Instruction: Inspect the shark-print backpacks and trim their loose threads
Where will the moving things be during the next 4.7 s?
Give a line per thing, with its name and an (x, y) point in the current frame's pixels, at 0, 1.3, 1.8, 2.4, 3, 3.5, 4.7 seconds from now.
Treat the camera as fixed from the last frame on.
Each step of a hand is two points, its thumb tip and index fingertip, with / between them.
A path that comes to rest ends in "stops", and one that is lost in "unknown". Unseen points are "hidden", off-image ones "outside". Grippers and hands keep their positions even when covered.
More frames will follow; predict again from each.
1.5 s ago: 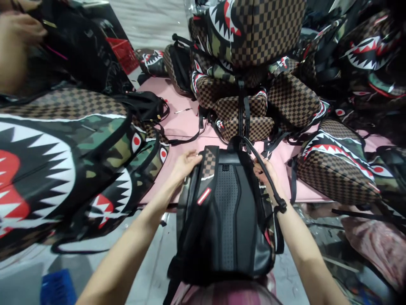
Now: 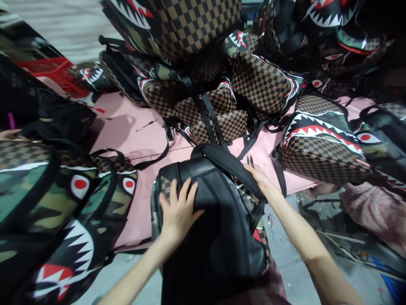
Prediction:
shark-print backpack with black padded back: (209, 230) (198, 218) (195, 210) (196, 210) (198, 209) (197, 223) (215, 256)
small black thread snips: (251, 163) (232, 160) hidden hidden (186, 141) (202, 175) (228, 221)
left hand: (197, 201)/(195, 180) (177, 159)/(181, 156) (174, 160)/(178, 160) (175, 160)/(179, 161) (157, 144)/(173, 154) (188, 189)/(188, 186) (205, 208)/(209, 204)
right hand: (242, 166)/(241, 171) (224, 163)/(227, 153) (185, 152)/(188, 152) (187, 155)/(188, 154) (186, 143)/(188, 143) (204, 176)/(197, 178) (231, 215)/(224, 216)

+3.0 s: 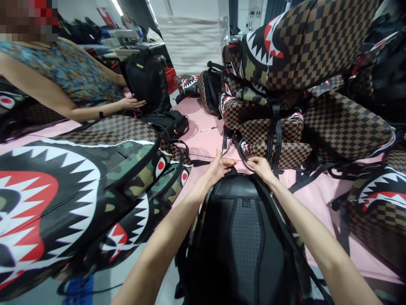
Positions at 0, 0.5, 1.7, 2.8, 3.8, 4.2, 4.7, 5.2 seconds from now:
shark-print backpack with black padded back: (246, 241) (244, 260) outside outside outside outside outside outside
small black thread snips: (248, 160) (260, 204) (274, 276) hidden hidden hidden hidden hidden
left hand: (227, 156)/(234, 169) (241, 212)/(241, 209) (249, 242)/(253, 239) (246, 233)/(249, 236) outside outside outside (247, 268)/(247, 261)
right hand: (249, 163)/(248, 162) (261, 206)/(253, 204) (281, 270)/(269, 265) (256, 231)/(254, 227) outside/(274, 304) (265, 293)/(262, 290) (262, 282)/(259, 283) (264, 252)/(262, 251)

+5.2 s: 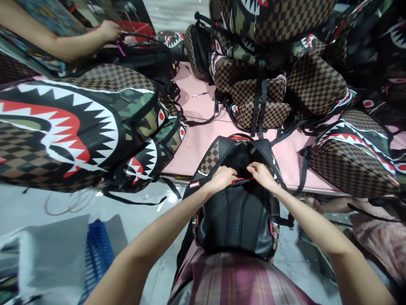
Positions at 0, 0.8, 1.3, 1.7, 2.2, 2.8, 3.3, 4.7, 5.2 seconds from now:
shark-print backpack with black padded back: (237, 205) (241, 205) (240, 204) (240, 202) (239, 197) (241, 200) (240, 198) stops
small black thread snips: hidden hidden hidden (261, 160) (265, 197) (282, 207) (278, 186) (280, 188) (293, 198)
left hand: (236, 178)/(236, 178) (238, 178)/(240, 180) (238, 178)/(240, 180) (230, 166)/(234, 179) (224, 183)/(229, 175) (227, 206)/(231, 203) (253, 194)/(257, 194) (265, 179)/(267, 179) (268, 180)/(267, 180)
right hand: (248, 168)/(246, 170) (250, 177)/(250, 178) (248, 177)/(247, 179) (257, 162)/(258, 156) (269, 200)/(266, 196) (288, 210)/(280, 202) (279, 185)/(280, 191) (284, 192)/(280, 188) unknown

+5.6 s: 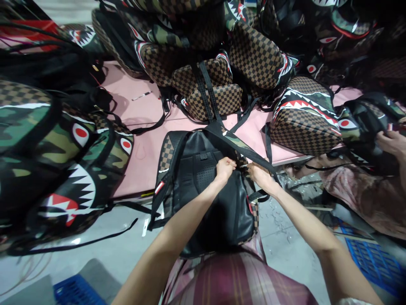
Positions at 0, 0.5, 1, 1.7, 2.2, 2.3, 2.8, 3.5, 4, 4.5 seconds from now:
shark-print backpack with black padded back: (209, 191) (209, 190) (206, 192) (206, 193) (207, 192) (208, 192) (207, 194) (209, 199) stops
small black thread snips: (268, 182) (290, 194) (254, 208) (273, 203) (337, 276) (332, 263) (247, 249) (266, 253) (253, 251) (252, 249)
left hand: (233, 164)/(235, 165) (248, 198)/(257, 181) (156, 246)/(158, 248) (174, 232)/(167, 246) (192, 235)/(191, 232) (214, 243)/(217, 237) (236, 239)/(239, 233) (242, 248)/(245, 246) (243, 254)/(244, 256) (244, 255)/(244, 257)

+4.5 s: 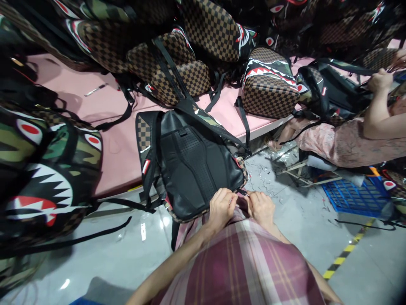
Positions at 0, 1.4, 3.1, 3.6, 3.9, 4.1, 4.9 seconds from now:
shark-print backpack with black padded back: (195, 163) (194, 163) (197, 157) (198, 160) (204, 158) (200, 159) (189, 163)
small black thread snips: (242, 192) (249, 145) (239, 201) (214, 211) (243, 196) (294, 168) (243, 164)
right hand: (246, 196)/(247, 196) (250, 135)/(245, 141) (231, 200)/(230, 191) (203, 210)/(207, 217) (232, 192)/(235, 195) (277, 165)/(281, 168) (235, 165)/(237, 164)

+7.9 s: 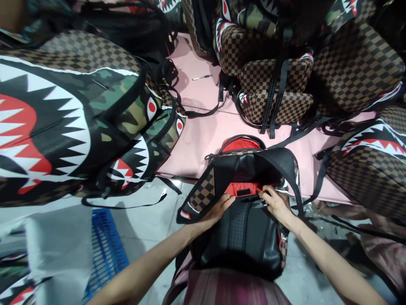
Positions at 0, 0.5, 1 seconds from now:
right hand: (271, 200)/(258, 195) (251, 185)/(253, 183) (247, 187)/(249, 188)

